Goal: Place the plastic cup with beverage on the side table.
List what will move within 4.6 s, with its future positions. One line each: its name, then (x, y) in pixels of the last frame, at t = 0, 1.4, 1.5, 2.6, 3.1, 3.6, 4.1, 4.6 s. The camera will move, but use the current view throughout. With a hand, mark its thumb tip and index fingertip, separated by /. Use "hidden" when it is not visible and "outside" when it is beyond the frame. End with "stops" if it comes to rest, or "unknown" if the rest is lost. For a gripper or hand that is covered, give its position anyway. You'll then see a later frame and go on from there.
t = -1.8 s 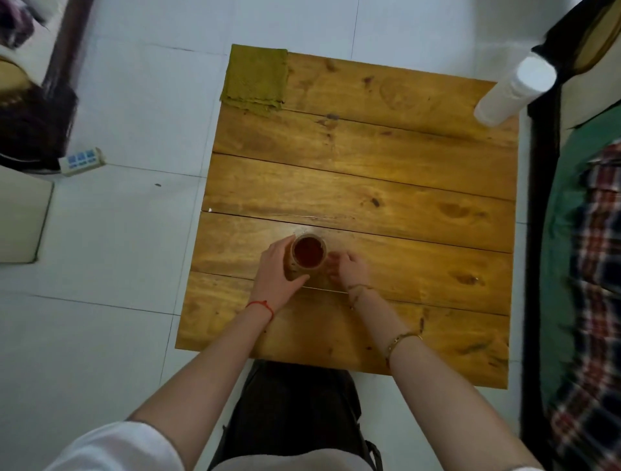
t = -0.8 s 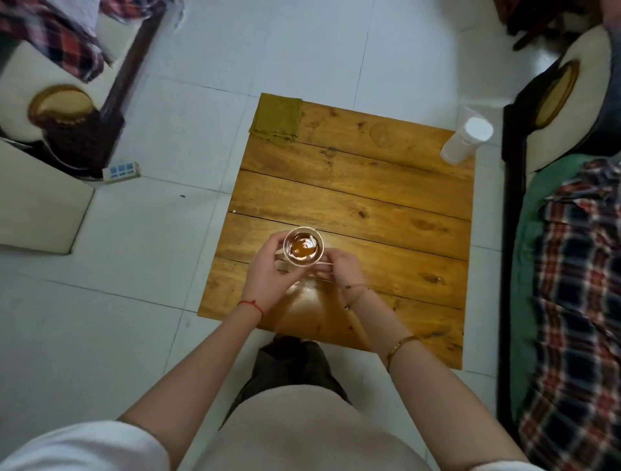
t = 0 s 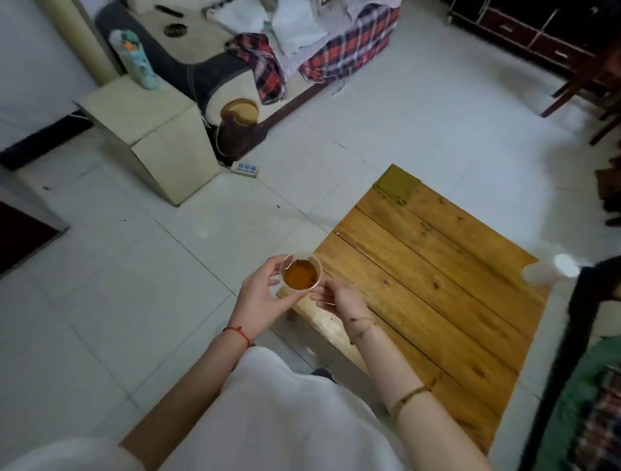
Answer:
clear plastic cup of tea: (301, 275) outside outside (9, 3) (47, 21) (100, 60) (130, 97) (132, 105)
left hand: (309, 294)/(294, 258) outside outside outside (28, 14)/(42, 4) (86, 55)/(97, 47) (120, 95)/(128, 86) (124, 103)/(132, 95)
right hand: (328, 284)/(313, 285) (22, 98)/(7, 103) (14, 80)/(2, 86) (31, 20)/(19, 16) (60, 33)/(54, 32) (109, 71)/(106, 71) (136, 104)/(135, 106) (137, 113)/(137, 115)

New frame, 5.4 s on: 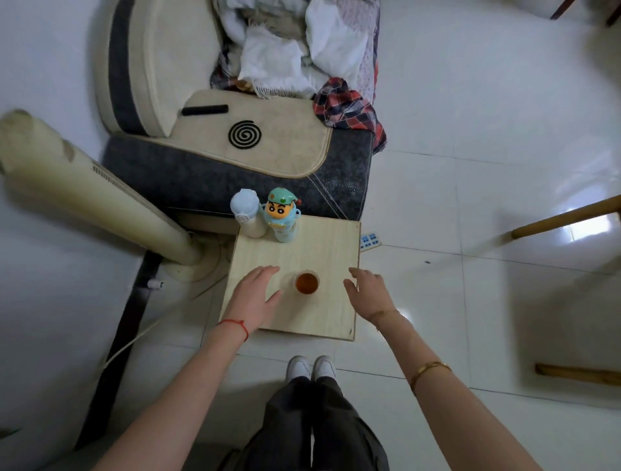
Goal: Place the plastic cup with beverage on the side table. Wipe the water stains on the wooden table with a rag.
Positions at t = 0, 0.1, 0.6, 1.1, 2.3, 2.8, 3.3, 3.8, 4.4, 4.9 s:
left hand: (280, 291)/(277, 266) (282, 284)/(280, 257) (336, 307)/(341, 268) (523, 379)/(533, 333) outside outside outside outside outside outside
right hand: (346, 279)/(350, 269) (354, 277)/(359, 262) (440, 331)/(454, 299) outside outside outside outside outside outside outside

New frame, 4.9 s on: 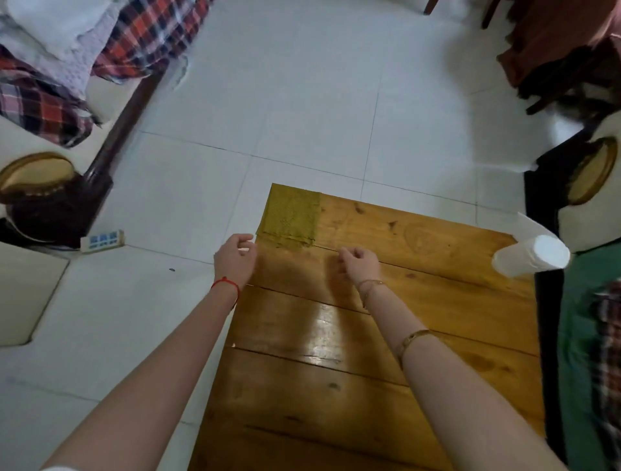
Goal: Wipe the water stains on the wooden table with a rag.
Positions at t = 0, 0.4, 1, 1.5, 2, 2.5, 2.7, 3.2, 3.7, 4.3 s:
folded olive-yellow rag: (290, 215) (290, 215) (304, 221) (351, 286) (427, 373) (448, 416) (448, 435) (451, 453) (432, 420) (406, 425)
left hand: (252, 242)/(251, 236) (269, 227)/(257, 224) (285, 230)/(277, 227) (323, 303)/(315, 285) (343, 394)/(346, 369) (342, 441)/(341, 406) (336, 453)/(334, 418) (329, 464)/(325, 428) stops
right hand: (338, 253)/(337, 262) (318, 228)/(317, 232) (315, 232)/(317, 233) (368, 290)/(360, 283) (447, 385)/(445, 371) (475, 431)/(467, 415) (475, 452)/(471, 443) (439, 465)/(447, 434) (406, 427)/(414, 396) (381, 435)/(384, 404)

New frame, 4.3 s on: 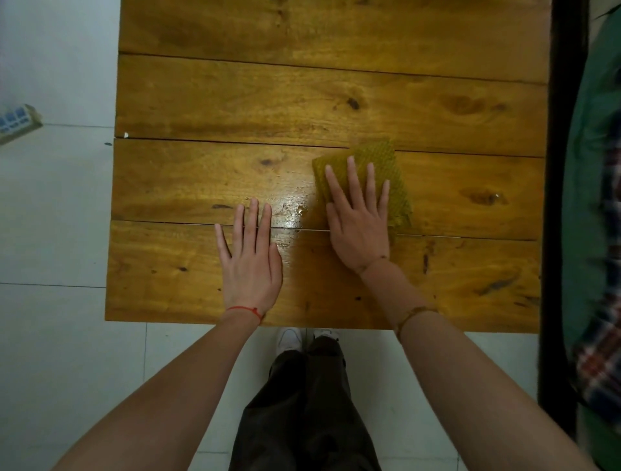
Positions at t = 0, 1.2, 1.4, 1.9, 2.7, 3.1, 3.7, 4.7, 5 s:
folded olive-yellow rag: (362, 188) (325, 188) (324, 198) (334, 155) (359, 114) (306, 122) (300, 176) (401, 231) (325, 219)
left hand: (271, 243)/(260, 207) (269, 244)/(260, 207) (262, 234)/(258, 203) (247, 179)/(243, 142) (245, 181)/(242, 143) (246, 181)/(243, 144) (244, 174)/(242, 145) (257, 238)/(252, 203) (260, 205)/(255, 169)
right hand: (331, 205)/(332, 169) (294, 211)/(294, 173) (311, 217)/(304, 181) (312, 169)/(314, 133) (341, 117)/(356, 84) (286, 135)/(291, 99) (278, 186)/(284, 149) (381, 230)/(404, 202) (301, 231)/(307, 194)

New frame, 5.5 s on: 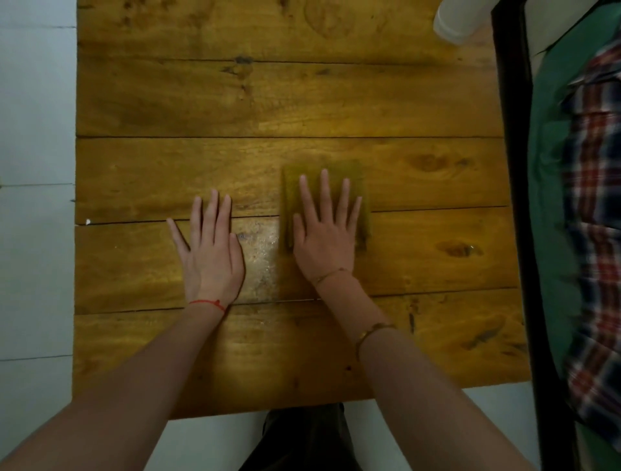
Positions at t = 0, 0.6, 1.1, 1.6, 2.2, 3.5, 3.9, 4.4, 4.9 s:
folded olive-yellow rag: (325, 207) (281, 166) (341, 168) (365, 225) (288, 335) (284, 321) (193, 165) (119, 7) (123, 17)
left hand: (231, 232)/(222, 197) (229, 234)/(223, 198) (230, 235)/(222, 199) (226, 238)/(219, 204) (220, 355)/(220, 321) (247, 327)/(241, 318) (154, 181)/(142, 152) (77, 17)/outside (86, 42)/outside
right hand: (299, 214)/(310, 178) (257, 178)/(266, 142) (312, 171)/(331, 139) (346, 232)/(364, 201) (265, 353)/(267, 311) (312, 332)/(316, 336) (229, 172)/(217, 154) (153, 27)/outside (169, 46)/(182, 30)

